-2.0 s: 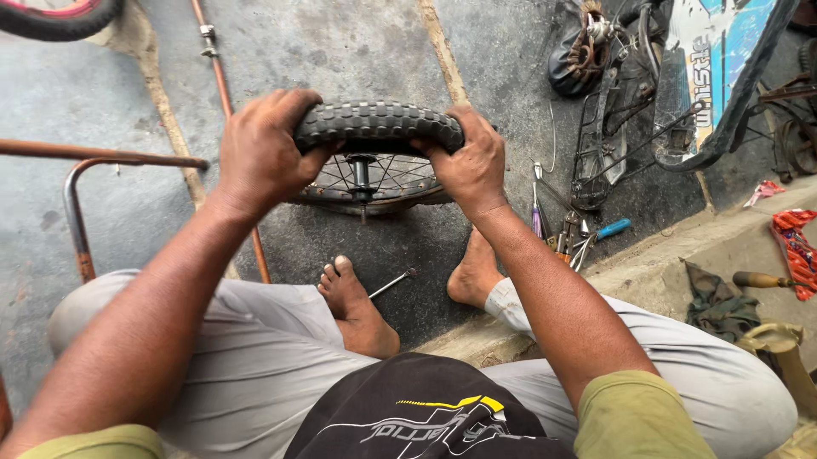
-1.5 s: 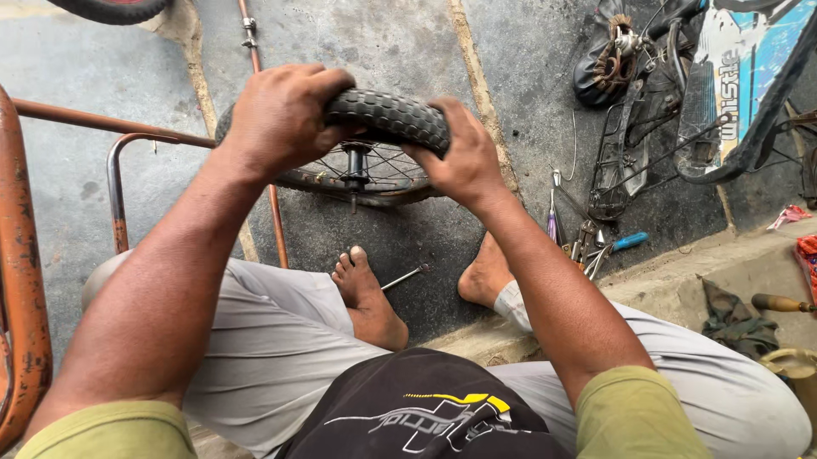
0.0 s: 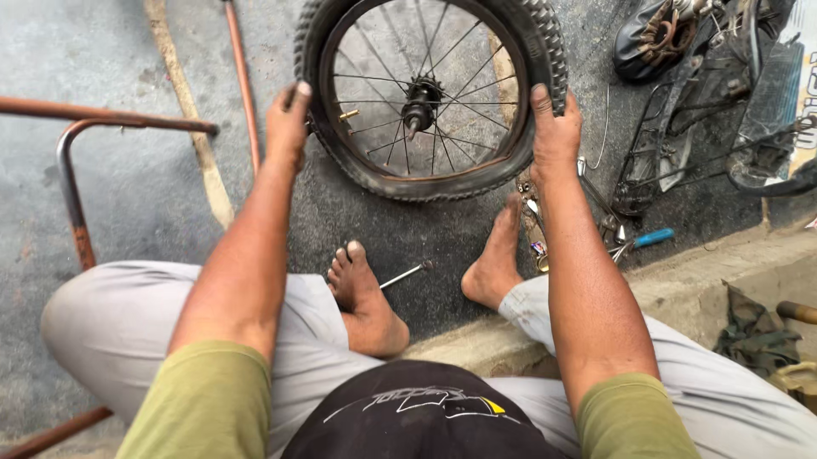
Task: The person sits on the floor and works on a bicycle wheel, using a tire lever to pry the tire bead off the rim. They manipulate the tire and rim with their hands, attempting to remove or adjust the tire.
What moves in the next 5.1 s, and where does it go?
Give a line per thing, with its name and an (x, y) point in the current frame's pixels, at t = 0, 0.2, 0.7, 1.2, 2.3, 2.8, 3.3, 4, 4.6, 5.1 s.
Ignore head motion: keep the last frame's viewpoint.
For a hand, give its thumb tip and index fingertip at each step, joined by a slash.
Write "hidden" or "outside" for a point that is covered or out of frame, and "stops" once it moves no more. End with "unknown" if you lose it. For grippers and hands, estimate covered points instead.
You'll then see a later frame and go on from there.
small bicycle wheel with knobby tire: (423, 96) (422, 125) (432, 107) (434, 131) (424, 174) (431, 180) (434, 150) (415, 139) (413, 131) (419, 134)
bent metal tire lever: (401, 277) (401, 277) (401, 277) (401, 277) (401, 277) (401, 277) (401, 277) (401, 277) (370, 265) (449, 249)
left hand: (301, 79)/(291, 81) (324, 90)/(310, 82) (344, 86)/(314, 85) (366, 84)/(353, 68) (412, 128)/(383, 110) (420, 143)/(390, 123) (350, 145)/(324, 125) (333, 95)/(327, 101) (320, 118)/(316, 127) (356, 128)/(340, 110)
right hand: (539, 93)/(537, 87) (526, 111)/(523, 119) (518, 145)/(529, 161) (492, 72)/(533, 22) (455, 121)/(493, 96) (518, 138)/(526, 112) (528, 114)/(530, 88) (484, 90)/(505, 77) (386, 272)/(384, 265) (449, 243)/(443, 246)

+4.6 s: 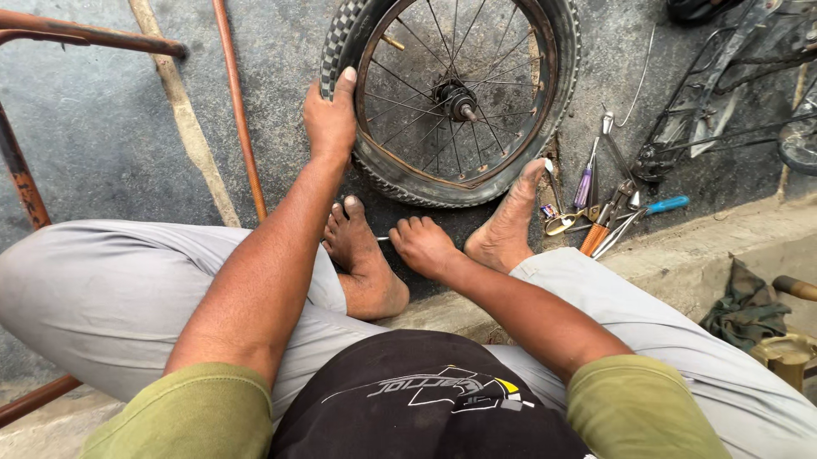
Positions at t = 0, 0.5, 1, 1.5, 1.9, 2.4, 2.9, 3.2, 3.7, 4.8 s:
small bicycle wheel with knobby tire: (454, 97) (465, 105) (460, 103) (466, 105) (466, 104) (475, 103) (475, 103) (470, 103) (467, 98) (463, 100)
bent metal tire lever: (388, 237) (474, 229) (490, 175) (491, 182) (496, 176) (452, 168) (435, 163) (429, 186) (495, 180) (480, 192)
left hand: (351, 72)/(342, 80) (393, 91)/(376, 66) (444, 197)/(453, 178) (431, 184)/(433, 175) (426, 182)/(427, 175) (386, 100)/(355, 77) (387, 99)/(360, 80) (383, 100)/(357, 80) (383, 100)/(357, 84) (396, 73)/(371, 45)
right hand: (405, 246)/(404, 238) (476, 224)/(469, 225) (507, 182)/(503, 177) (508, 182)/(501, 177) (494, 187)/(497, 183) (453, 188)/(442, 176) (439, 182)/(430, 174) (439, 187)/(430, 168) (519, 181)/(516, 178) (495, 223)/(508, 195)

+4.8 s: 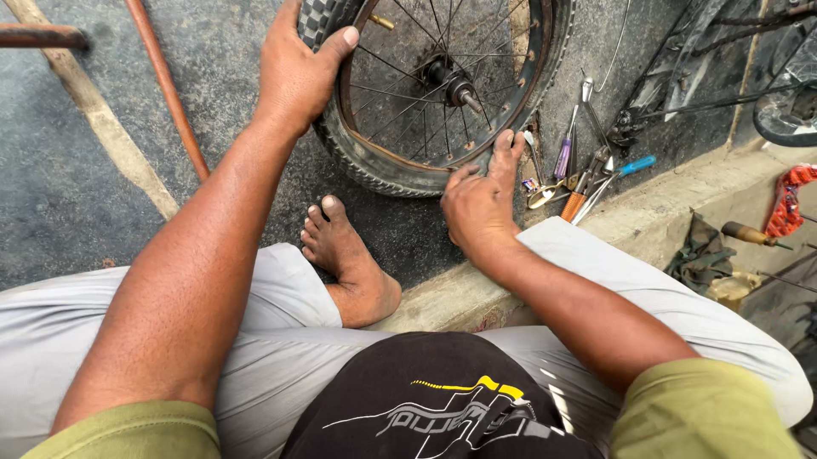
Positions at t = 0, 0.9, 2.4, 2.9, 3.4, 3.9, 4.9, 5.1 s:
bent metal tire lever: (454, 172) (469, 164) (461, 185) (458, 190) (460, 190) (459, 192) (469, 182) (471, 183)
left hand: (353, 38)/outside (357, 44)/(314, 12) (356, 43)/(315, 2) (351, 40)/(313, 7) (348, 41)/(312, 8) (347, 40)/(298, 2) (307, 51)/(256, 17) (312, 44)/(265, 7)
right hand: (473, 207)/(486, 176) (484, 165)/(476, 161) (484, 163)/(508, 129) (476, 181)/(502, 140) (491, 156)/(503, 126) (502, 147)/(487, 149) (459, 196)/(465, 192) (463, 191)/(471, 188)

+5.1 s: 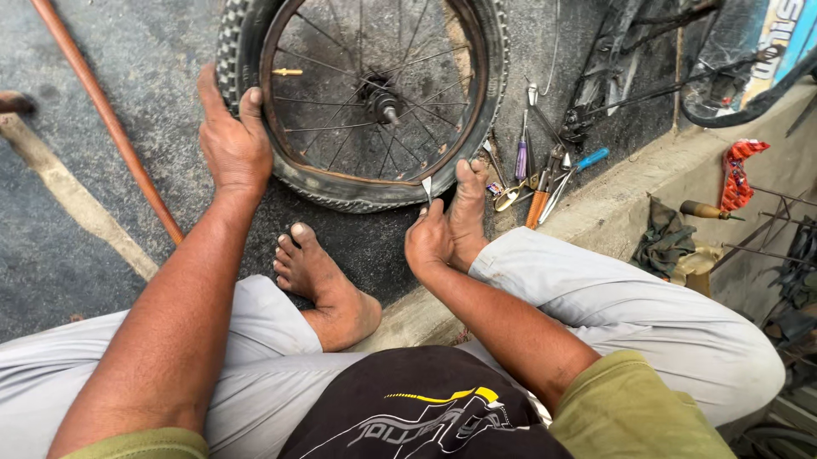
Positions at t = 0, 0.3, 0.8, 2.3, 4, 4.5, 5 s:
bent metal tire lever: (429, 194) (426, 192) (419, 187) (374, 281) stops
left hand: (256, 88)/(209, 60) (273, 89)/(218, 57) (271, 86)/(217, 53) (265, 80)/(212, 50) (253, 76)/(212, 81) (273, 36)/outside outside
right hand: (427, 202)/(435, 198) (416, 206)/(424, 205) (414, 205)/(419, 203) (489, 90)/(489, 91) outside outside outside

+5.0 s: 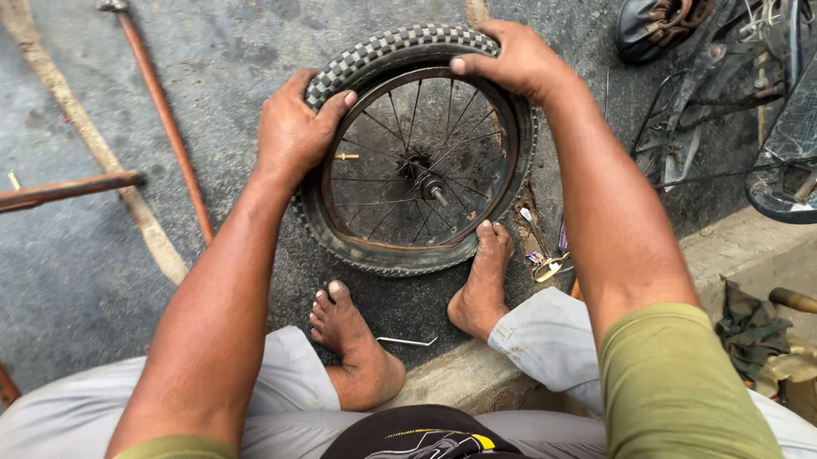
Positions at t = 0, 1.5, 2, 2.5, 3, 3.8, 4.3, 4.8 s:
small bicycle wheel with knobby tire: (419, 172) (410, 157) (409, 168) (407, 154) (411, 160) (406, 161) (410, 166) (410, 173)
bent metal tire lever: (407, 342) (407, 342) (407, 342) (407, 342) (382, 338) (397, 308) (397, 239) (402, 251)
left hand: (351, 100)/(321, 78) (338, 77)/(296, 52) (337, 105)/(272, 64) (305, 148)/(291, 144) (308, 166)/(297, 166) (316, 175)/(287, 172) (323, 176)/(278, 159) (329, 157)/(288, 119)
right hand: (454, 72)/(469, 44) (497, 88)/(490, 95) (508, 107)/(543, 85) (388, 317)/(385, 306) (393, 344)/(392, 326) (408, 310)/(408, 301) (417, 248)/(419, 241) (426, 255)/(424, 250)

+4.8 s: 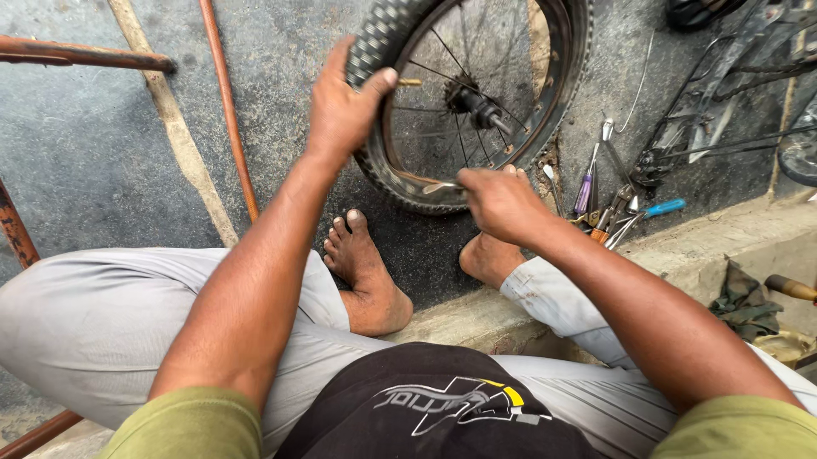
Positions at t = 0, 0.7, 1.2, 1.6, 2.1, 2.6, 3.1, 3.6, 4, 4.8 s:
small bicycle wheel with knobby tire: (470, 99) (619, 214) (609, 213) (616, 211) (634, 188) (514, 163) (556, 190) (499, 163) (530, 141) (498, 124)
bent metal tire lever: (447, 185) (787, 229) (774, 243) (776, 220) (765, 144) (514, 238) (495, 235) (471, 232) (470, 228) (468, 220)
left hand: (396, 71)/(355, 32) (579, 346)/(645, 294) (557, 337)/(595, 289) (556, 339)/(578, 280) (605, 328)/(573, 206) (479, 215)/(450, 150) (486, 294)/(476, 238) (448, 203)/(423, 147) (479, 189)/(462, 140) (455, 166)/(428, 120)
right hand: (469, 191)/(468, 187) (733, 238)/(756, 216) (713, 249)/(747, 211) (717, 238)/(762, 202) (709, 157)/(719, 130) (533, 254)/(521, 234) (525, 261)/(530, 241) (497, 242)/(486, 227) (492, 213)/(497, 201) (478, 217)/(506, 169)

